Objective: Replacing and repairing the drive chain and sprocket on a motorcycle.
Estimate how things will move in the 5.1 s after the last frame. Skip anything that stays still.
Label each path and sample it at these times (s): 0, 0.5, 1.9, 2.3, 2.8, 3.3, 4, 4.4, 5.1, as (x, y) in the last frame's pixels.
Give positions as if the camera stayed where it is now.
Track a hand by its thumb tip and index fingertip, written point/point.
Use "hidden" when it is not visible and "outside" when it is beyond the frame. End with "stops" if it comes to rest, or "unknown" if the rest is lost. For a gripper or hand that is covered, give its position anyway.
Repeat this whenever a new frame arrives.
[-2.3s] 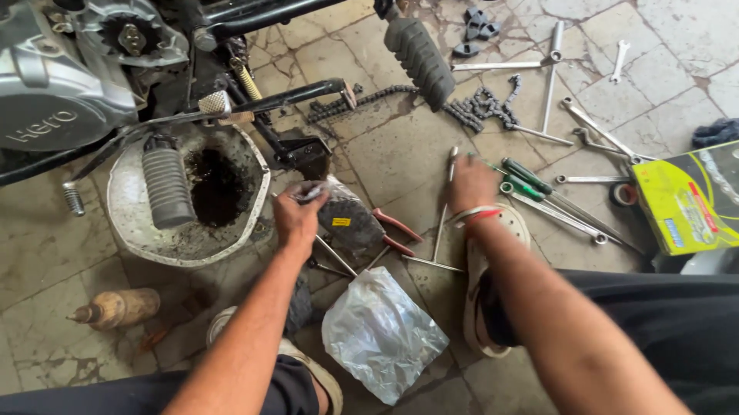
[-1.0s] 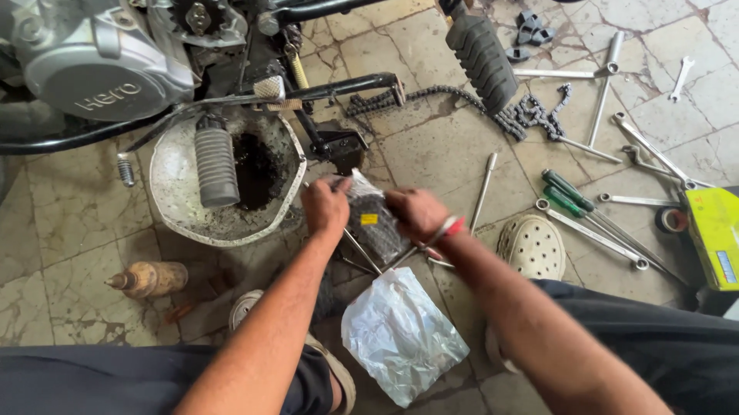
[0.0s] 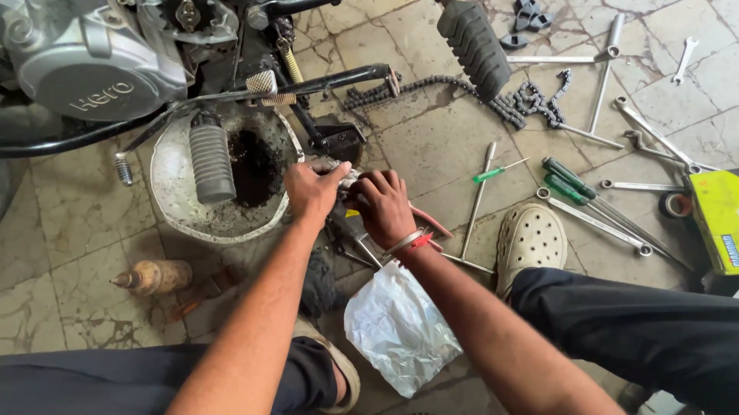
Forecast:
new drive chain: (360, 207) (360, 239) (516, 179) (565, 160) (579, 132) (677, 24) (422, 165) (425, 176) (424, 164)
clear plastic bag with yellow sticker: (356, 198) (353, 210) (412, 240) (479, 331) stops
white plastic pouch: (401, 326) (401, 326) (401, 326) (413, 334) (401, 269) (441, 182) (427, 150) stops
red-handled pliers: (425, 222) (425, 222) (425, 222) (425, 222) (425, 222) (425, 222) (425, 222) (425, 222) (407, 167)
left hand: (349, 166)/(337, 170) (339, 176)/(334, 198) (373, 250)/(371, 239) (412, 300)/(397, 272) (390, 231)/(374, 223) (401, 160)/(392, 170) (396, 163)/(380, 149) (409, 161)/(397, 150) (383, 136)/(385, 123)
right hand: (348, 207)/(353, 191) (368, 239)/(369, 230) (553, 150)/(553, 161) (599, 119)/(611, 143) (594, 80)/(607, 101) outside (453, 203)/(442, 188) (434, 221)/(419, 203) (415, 233)/(415, 201)

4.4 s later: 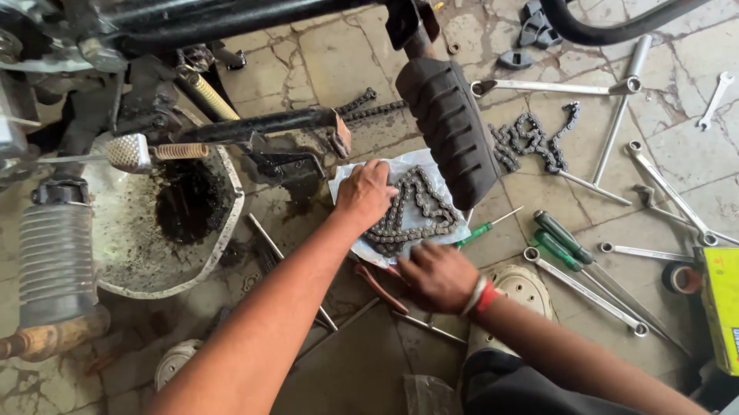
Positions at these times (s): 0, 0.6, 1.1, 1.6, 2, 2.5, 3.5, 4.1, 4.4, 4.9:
new drive chain: (412, 211) (411, 203) (430, 209) (460, 211) (436, 203) (416, 213) (422, 217) (427, 215) (425, 220) (423, 221)
red-handled pliers: (379, 284) (373, 250) (544, 268) (545, 327) outside (470, 333) (488, 320) (495, 309) (491, 329) (490, 324)
left hand: (395, 191)/(382, 177) (365, 165)/(367, 150) (377, 160)/(376, 150) (449, 125)/(434, 89) (432, 115)/(426, 89) (431, 118)/(406, 101) (436, 120)/(405, 103) (442, 112)/(411, 93) stops
right hand: (416, 275)/(401, 252) (394, 284)/(397, 245) (544, 289)/(553, 258) unknown

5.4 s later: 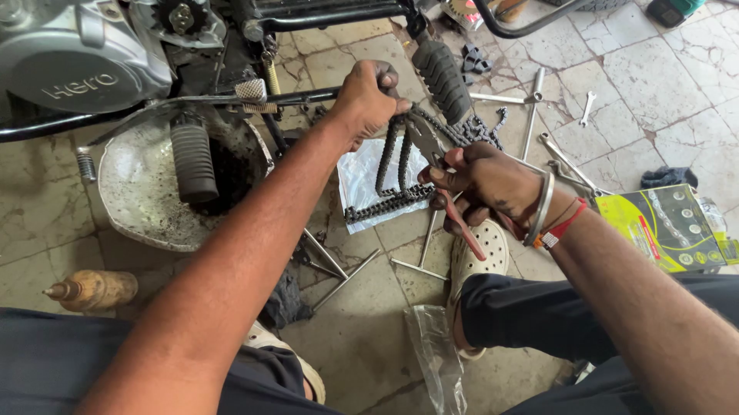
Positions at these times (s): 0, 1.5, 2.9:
left hand: (406, 106)/(383, 93) (412, 104)/(395, 80) (427, 104)/(413, 89)
right hand: (441, 167)/(447, 169) (438, 172)/(442, 180) (449, 177)/(438, 181)

